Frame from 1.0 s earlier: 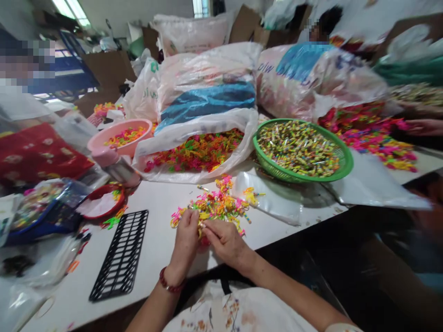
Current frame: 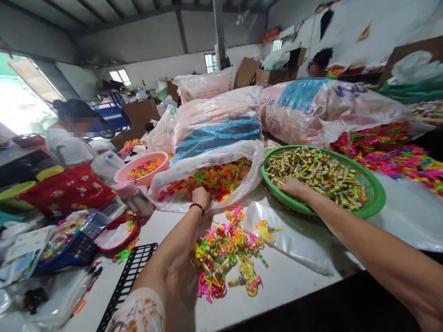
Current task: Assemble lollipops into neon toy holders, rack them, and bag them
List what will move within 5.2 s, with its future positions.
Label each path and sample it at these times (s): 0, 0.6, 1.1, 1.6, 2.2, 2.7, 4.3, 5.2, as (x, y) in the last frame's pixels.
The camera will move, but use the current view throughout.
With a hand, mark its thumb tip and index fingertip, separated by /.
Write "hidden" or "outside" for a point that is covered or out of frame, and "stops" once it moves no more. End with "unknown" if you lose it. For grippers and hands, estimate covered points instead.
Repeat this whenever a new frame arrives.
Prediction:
handful of wrapped lollipops: (278, 182) (288, 178) (241, 197) (196, 215) (187, 222) (171, 269) (186, 328) hidden
pink and green toy holders: hidden (199, 206) (193, 206) (163, 249) (143, 284) (155, 295) (180, 326) hidden
left hand: (208, 193)/(207, 193) (201, 199)/(198, 199) (193, 200)/(193, 205) (163, 246)/(158, 249) (149, 287)/(144, 285) (145, 300)/(150, 295) (176, 306)/(181, 308) (175, 241)/(174, 246)
right hand: (273, 189)/(278, 185) (283, 174)/(287, 173) unknown

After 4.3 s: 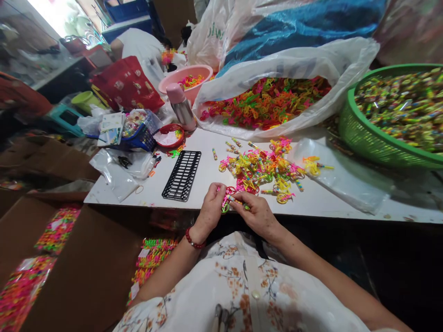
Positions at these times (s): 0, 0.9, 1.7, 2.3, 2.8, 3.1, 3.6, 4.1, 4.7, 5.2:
green and pink toy holders: hidden hidden (233, 120) (229, 169) (224, 179) (227, 181) (233, 184) (241, 179) hidden hidden
left hand: (226, 186)/(226, 190) (221, 150)/(220, 153) (236, 116)/(229, 117) (227, 166)/(227, 160) (223, 168)/(222, 170) unknown
right hand: (232, 202)/(229, 201) (265, 179)/(251, 158) (271, 179)/(262, 168) (233, 172)/(238, 183) (235, 180)/(233, 182) (235, 183)/(234, 187) (239, 184)/(240, 194) (246, 184)/(244, 192) (289, 177)/(280, 175) (259, 159)/(255, 156)

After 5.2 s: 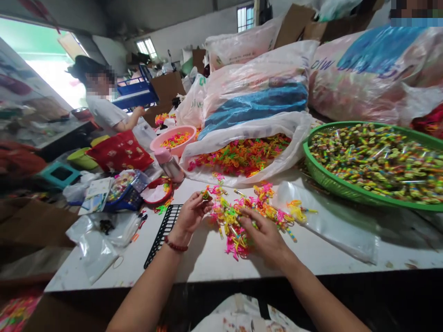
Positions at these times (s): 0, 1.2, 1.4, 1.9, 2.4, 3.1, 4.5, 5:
pink and orange toy holders: (206, 196) (203, 251) (204, 250) (208, 250) hidden hidden hidden hidden
pink, yellow and green toy holders: hidden hidden hidden hidden hidden hidden (198, 227) (205, 252)
left hand: (206, 195)/(204, 196) (198, 235)/(200, 232) unknown
right hand: (241, 219)/(237, 213) (212, 249)/(217, 241) (213, 250)/(219, 243) (214, 247)/(219, 242) (215, 249)/(215, 245) (267, 215)/(264, 209) (215, 230)/(220, 229) (229, 256)/(230, 254)

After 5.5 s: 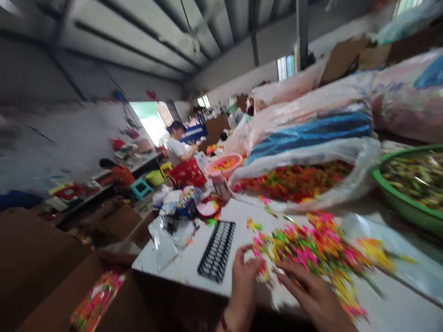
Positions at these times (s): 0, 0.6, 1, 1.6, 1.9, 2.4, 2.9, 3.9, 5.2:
orange and green toy holder: hidden (254, 225) (254, 225) (254, 225) (254, 225) (255, 227) (258, 236) (269, 266) (277, 268)
left hand: (262, 258)/(257, 253) (262, 254)/(263, 264) (262, 254)/(263, 263) (266, 255)/(265, 268) (264, 252)/(265, 265) (253, 221)/(251, 223) unknown
right hand: (281, 278)/(275, 269) (278, 270)/(274, 269) (275, 273)/(272, 268) (275, 278)/(269, 270) (275, 279)/(266, 272) (329, 240)/(325, 234) (292, 260)/(293, 270) (275, 258)/(274, 261) (284, 268)/(282, 263)

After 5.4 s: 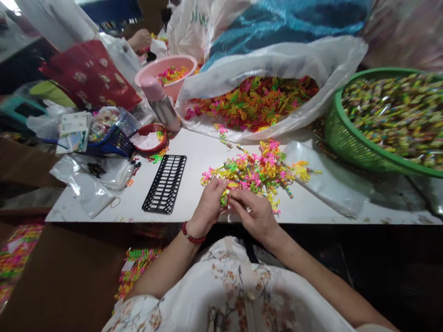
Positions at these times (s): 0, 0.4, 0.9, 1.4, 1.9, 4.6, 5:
wrapped striped lollipop: hidden hidden hidden hidden (250, 142) (290, 188) (278, 193)
left hand: (230, 179)/(226, 189) (216, 174)/(216, 167) (234, 174)/(234, 163) (227, 126)/(221, 126) (214, 132)/(210, 131) (239, 94)/(235, 94) (208, 120)/(209, 122)
right hand: (232, 201)/(226, 199) (278, 153)/(273, 149) (241, 147)/(243, 146) (226, 145)/(226, 143) (242, 146)/(244, 148) (285, 182)/(273, 174) (267, 183)/(256, 178)

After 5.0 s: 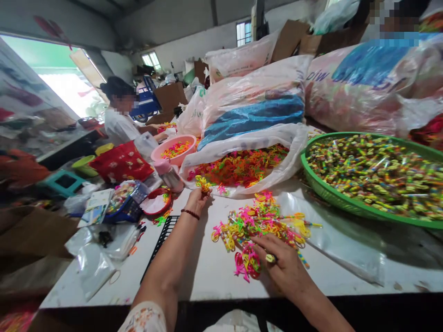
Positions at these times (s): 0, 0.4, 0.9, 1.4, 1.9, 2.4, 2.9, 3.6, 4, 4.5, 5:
bunch of yellow and green toy holders: (203, 184) (188, 187) (199, 219) (212, 255) (222, 253) (220, 246) (225, 255) (225, 259) (222, 259) (225, 261) (224, 265)
wrapped striped lollipop: (269, 258) (260, 271) (241, 254) (237, 256) (237, 266) (239, 258) (241, 251) (235, 256) (232, 260) (234, 257) (232, 261)
left hand: (206, 180)/(207, 182) (190, 188)/(185, 189) (202, 214)/(199, 211) (212, 238)/(221, 229) (213, 250)/(228, 236) (212, 235)/(224, 246) (226, 248)/(225, 246) (221, 243)/(223, 247) stops
right hand: (257, 246)/(247, 240) (245, 264)/(237, 258) (239, 261)/(238, 260) (233, 265)/(231, 263) (230, 269)/(228, 266) (235, 257)/(230, 253) (242, 255)/(234, 243) (231, 260)/(228, 260) (230, 267)/(227, 261) (231, 263)/(228, 258) (230, 267)/(225, 261)

